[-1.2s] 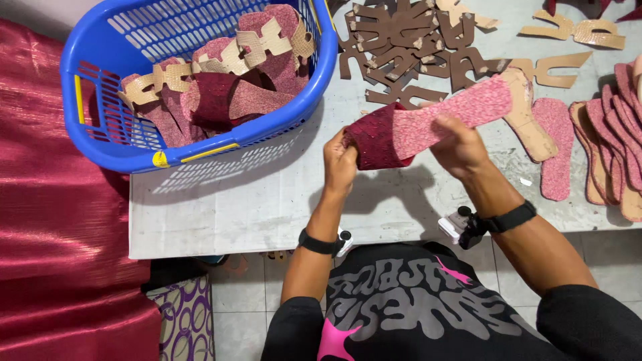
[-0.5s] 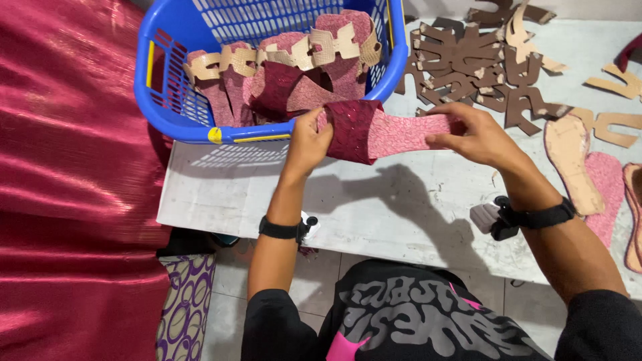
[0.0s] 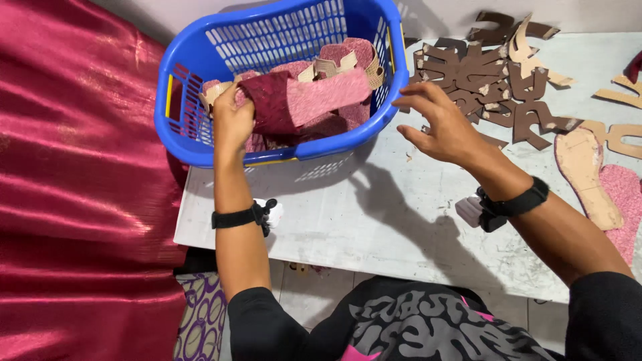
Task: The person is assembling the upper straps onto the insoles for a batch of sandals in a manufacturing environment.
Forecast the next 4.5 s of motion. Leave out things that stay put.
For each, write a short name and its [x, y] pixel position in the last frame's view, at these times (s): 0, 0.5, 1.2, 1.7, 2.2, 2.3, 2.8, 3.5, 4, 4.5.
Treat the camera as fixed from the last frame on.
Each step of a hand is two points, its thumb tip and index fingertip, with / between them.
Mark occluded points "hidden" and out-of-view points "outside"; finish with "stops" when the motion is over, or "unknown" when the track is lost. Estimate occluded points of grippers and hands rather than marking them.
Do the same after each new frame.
pink sandal with maroon strap: [301, 100] [309, 111] [317, 117] stops
left hand: [252, 99]/[257, 82] [274, 95]/[269, 79] [290, 100]/[282, 90] [283, 107]/[278, 101] [285, 112]/[283, 101] [283, 113]/[283, 102] [279, 114]/[280, 104] [356, 148]/[358, 145] [424, 191]/[425, 189] [449, 214]/[451, 212]
right hand: [400, 130]/[396, 102] [408, 129]/[402, 109] [408, 136]/[403, 120] [419, 142]/[414, 127] [423, 141]/[418, 128] [422, 141]/[416, 127] [415, 141]/[411, 128] [495, 172]/[495, 157] [569, 223]/[571, 212] [626, 249]/[627, 236]

